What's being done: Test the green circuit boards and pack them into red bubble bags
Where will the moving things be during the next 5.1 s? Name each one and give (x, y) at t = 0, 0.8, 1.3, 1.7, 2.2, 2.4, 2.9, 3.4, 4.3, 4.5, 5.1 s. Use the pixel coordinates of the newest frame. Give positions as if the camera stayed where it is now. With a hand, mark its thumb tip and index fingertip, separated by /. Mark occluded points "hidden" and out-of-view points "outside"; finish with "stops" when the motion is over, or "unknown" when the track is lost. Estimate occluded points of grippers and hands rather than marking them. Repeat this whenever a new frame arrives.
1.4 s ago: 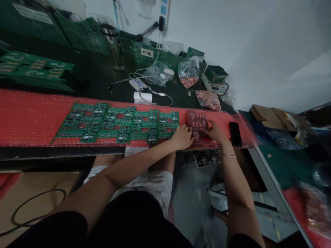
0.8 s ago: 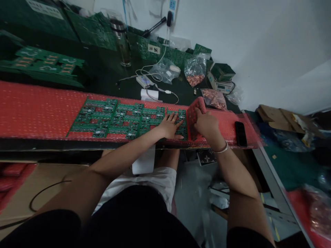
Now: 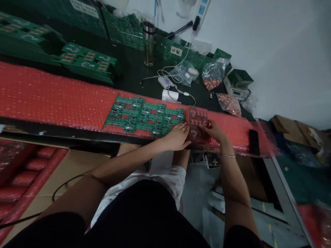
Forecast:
red bubble bag bundle: (198, 124) (208, 121) (187, 116) (187, 123) (207, 121) (210, 120) (198, 113) (184, 122) (204, 118) (199, 115) (177, 119)
left hand: (191, 142)/(189, 128) (188, 139)/(189, 124) (165, 140)/(167, 117) (180, 148)/(176, 126) (198, 142)/(195, 126) (191, 139)/(191, 123) (179, 140)/(179, 119) (164, 145)/(163, 117) (179, 132)/(179, 120) (179, 133)/(179, 120) (151, 114)/(145, 102)
right hand: (200, 126)/(207, 120) (208, 122)/(213, 107) (177, 126)/(183, 102) (192, 121)/(200, 117) (208, 121)/(211, 125) (211, 122)/(216, 116) (194, 117)/(196, 103) (175, 116)/(185, 105) (203, 118)/(214, 104) (195, 116)/(202, 99) (169, 114)/(180, 107)

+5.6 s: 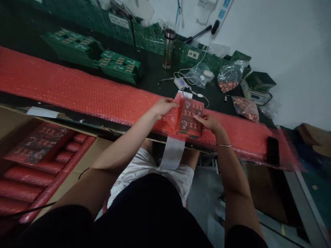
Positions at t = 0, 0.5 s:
red bubble bag bundle: (190, 118) (230, 93)
left hand: (179, 106)/(176, 106) (219, 97)/(214, 76)
right hand: (193, 115)/(195, 120) (221, 101)/(232, 94)

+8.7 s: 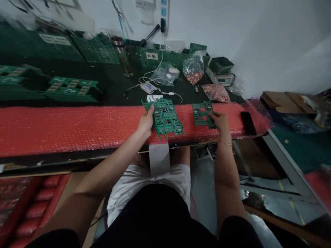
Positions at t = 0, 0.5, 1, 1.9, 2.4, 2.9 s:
green circuit board: (167, 118) (171, 118) (181, 124) stops
green circuit board: (166, 118) (166, 120) (150, 122) (152, 124) stops
green circuit board: (165, 119) (166, 120) (150, 123) (132, 120) (138, 125) (147, 124)
green circuit board: (164, 120) (164, 121) (148, 123) (125, 126) (112, 127) (123, 125)
left hand: (154, 104)/(157, 108) (155, 105)/(161, 112) (136, 105)/(147, 112) unknown
right hand: (205, 110)/(205, 114) (176, 116)/(177, 115) (164, 119)/(167, 122) (140, 117)/(144, 119) (135, 132)/(140, 121) (142, 131)/(147, 120)

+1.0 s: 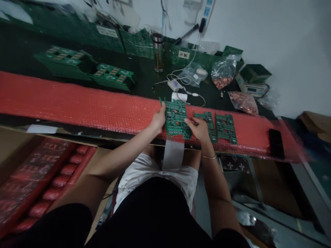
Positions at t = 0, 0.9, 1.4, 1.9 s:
green circuit board: (175, 119) (159, 113) (163, 118) (170, 120)
green circuit board: (173, 119) (152, 116) (141, 115) (149, 115)
right hand: (189, 119)/(190, 122) (168, 112)/(170, 114) (159, 124)/(164, 115) (165, 125)/(171, 116)

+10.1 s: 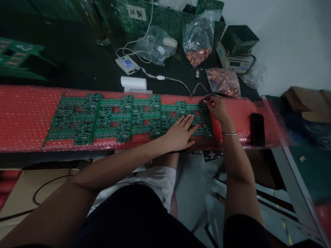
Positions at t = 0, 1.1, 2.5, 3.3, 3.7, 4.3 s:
small white sticker: hidden hidden hidden hidden (128, 146) (188, 124)
left hand: (194, 142)/(197, 125) (153, 125)/(158, 117) (122, 158)/(125, 156) (121, 158)/(123, 157) (125, 146)/(126, 148) (183, 121)/(187, 124)
right hand: (203, 100)/(201, 102) (203, 100)/(203, 100) (205, 105)/(205, 103) (207, 105)/(205, 103) (217, 101)/(219, 101) (191, 124)/(194, 124)

